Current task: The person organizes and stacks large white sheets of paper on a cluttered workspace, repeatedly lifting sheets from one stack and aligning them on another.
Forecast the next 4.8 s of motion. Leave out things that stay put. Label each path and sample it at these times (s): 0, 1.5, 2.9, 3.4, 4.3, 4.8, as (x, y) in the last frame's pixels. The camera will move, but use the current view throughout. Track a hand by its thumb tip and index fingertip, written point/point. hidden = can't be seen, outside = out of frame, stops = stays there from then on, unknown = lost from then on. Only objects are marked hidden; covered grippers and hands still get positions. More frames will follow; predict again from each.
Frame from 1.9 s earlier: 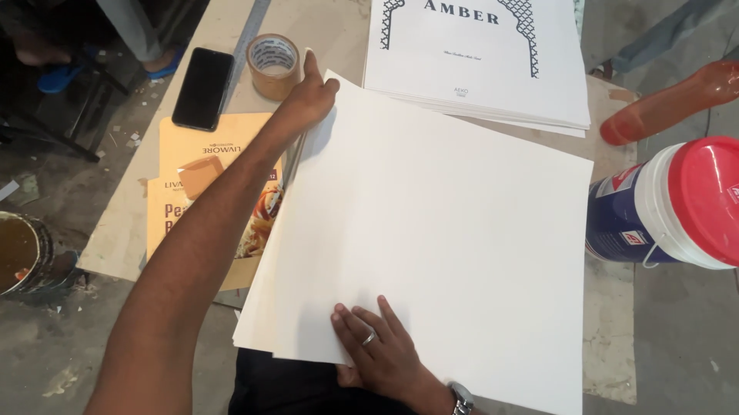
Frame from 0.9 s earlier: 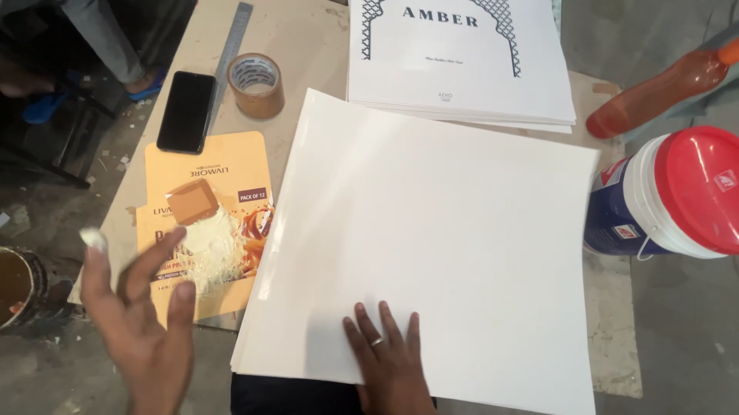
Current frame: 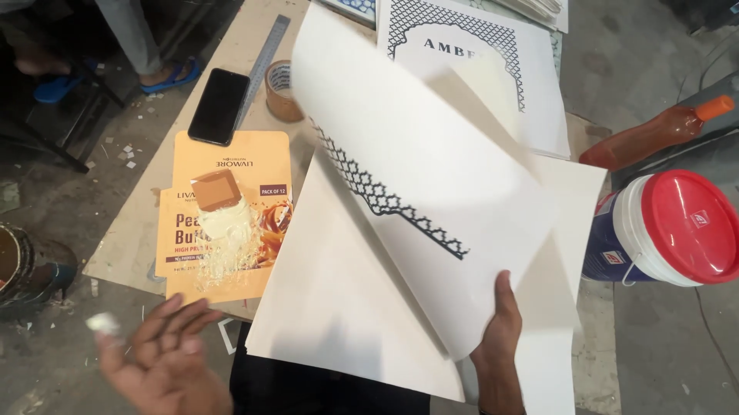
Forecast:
large white folded sheet with AMBER print: (427, 184) (411, 160) hidden hidden (495, 80) (466, 74)
left hand: (184, 340)/(105, 325) (322, 277)/(225, 249) (360, 308)/(371, 275) (355, 326)/(359, 289) (352, 333)/(362, 301) (348, 329)/(360, 303)
right hand: (504, 275)/(477, 263) (557, 251)/(528, 226) unknown

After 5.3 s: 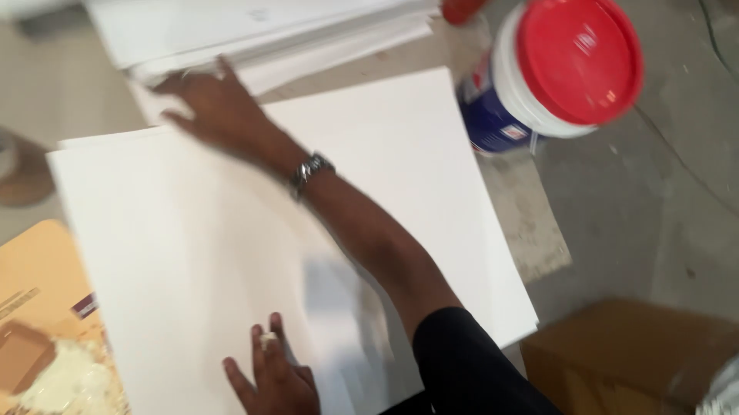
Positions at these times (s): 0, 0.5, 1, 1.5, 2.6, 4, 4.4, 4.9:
left hand: (281, 363)/(269, 328) (338, 306)/(322, 256) (397, 202)/(379, 150) (308, 288)/(255, 242) outside/(209, 360) outside/(221, 358) outside/(207, 365) outside/(170, 384)
right hand: (172, 123)/(164, 95) (412, 228)/(430, 190) (419, 218)/(443, 183) (413, 206)/(438, 180) (344, 102)/(349, 74) (393, 54)/(411, 65) (325, 109)/(349, 77) (181, 263)/(164, 236)

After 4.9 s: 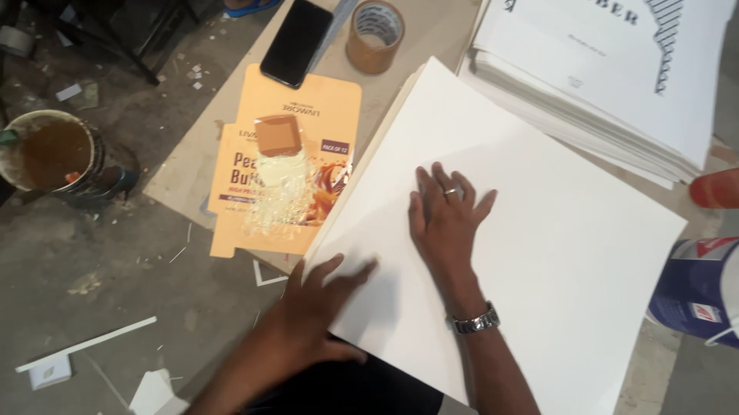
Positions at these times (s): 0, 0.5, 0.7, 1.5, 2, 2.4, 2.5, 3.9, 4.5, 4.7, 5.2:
left hand: (349, 346)/(365, 270) (302, 216)/(292, 184) (302, 215)/(292, 184) (273, 224)/(278, 203) (252, 255)/(253, 239) (257, 200)/(286, 181) (293, 178)/(317, 161) (406, 83)/(418, 71) (402, 85)/(414, 81) (404, 73)/(422, 63) (385, 107)/(399, 105)
right hand: (413, 199)/(419, 174) (408, 203)/(432, 172) (410, 200)/(433, 172) (415, 200)/(438, 173) (413, 197)/(454, 167) stops

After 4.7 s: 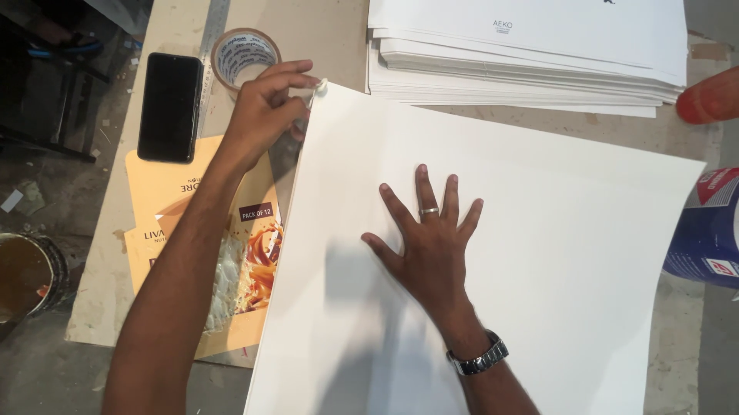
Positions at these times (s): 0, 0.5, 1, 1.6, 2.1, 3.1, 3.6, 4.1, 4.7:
left hand: (301, 107)/(317, 88) (295, 150)/(308, 141) (265, 302)/(276, 296) outside outside (282, 116)/(318, 95) (286, 136)/(309, 134) (250, 305)/(276, 302) outside/(231, 401)
right hand: (364, 240)/(384, 191) (364, 239)/(384, 190) (368, 237)/(388, 191) (373, 234)/(396, 191) (370, 233)/(392, 190) (367, 238)/(386, 192) (369, 236)/(387, 190) (368, 232)/(387, 188) (380, 228)/(394, 212)

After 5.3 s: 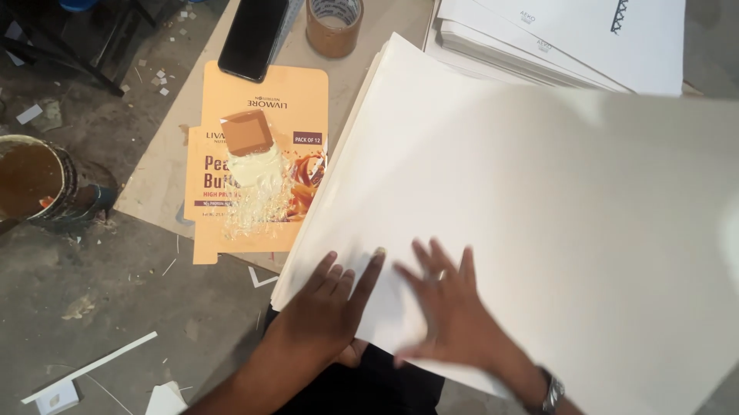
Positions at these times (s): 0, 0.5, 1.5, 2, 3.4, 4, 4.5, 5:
large white folded sheet with AMBER print: (497, 231) (607, 146) (618, 4) outside (601, 25) stops
left hand: (353, 346)/(374, 257) (406, 306)/(413, 271) (412, 280)/(410, 247) (404, 261)/(417, 230) (280, 210)/(267, 177) (270, 217)/(263, 199) (270, 189)/(292, 168) (392, 66)/(397, 43)
right hand: (395, 347)/(403, 261) (496, 186)/(494, 162) (489, 54)/(509, 33) (495, 76)/(520, 44) (420, 178)/(434, 150) (416, 175)/(435, 146) (415, 174)/(445, 138) (419, 178)/(448, 141)

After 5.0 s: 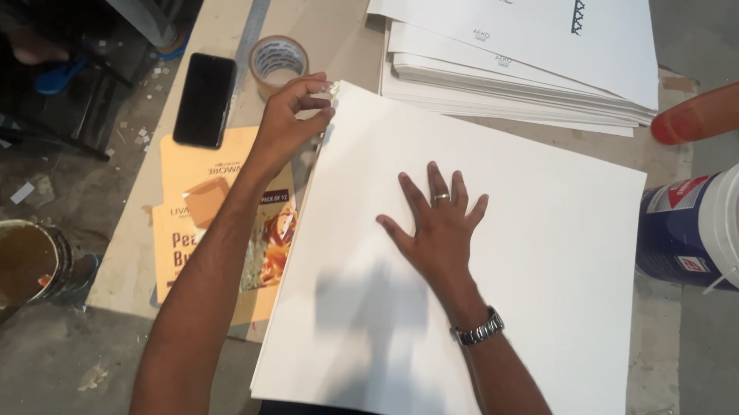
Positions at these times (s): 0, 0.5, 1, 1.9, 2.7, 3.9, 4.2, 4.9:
left hand: (332, 115)/(333, 91) (338, 102)/(343, 82) (325, 104)/(337, 85) (326, 94)/(340, 80) (289, 227)/(305, 219) (256, 413)/(266, 403) (246, 394)/(269, 373) (310, 131)/(336, 104)
right hand: (380, 220)/(404, 177) (385, 213)/(404, 177) (386, 214)/(406, 178) (386, 214)/(406, 177) (387, 213)/(406, 175) (399, 217)/(419, 181) (399, 215)/(418, 179) (390, 221)/(410, 184)

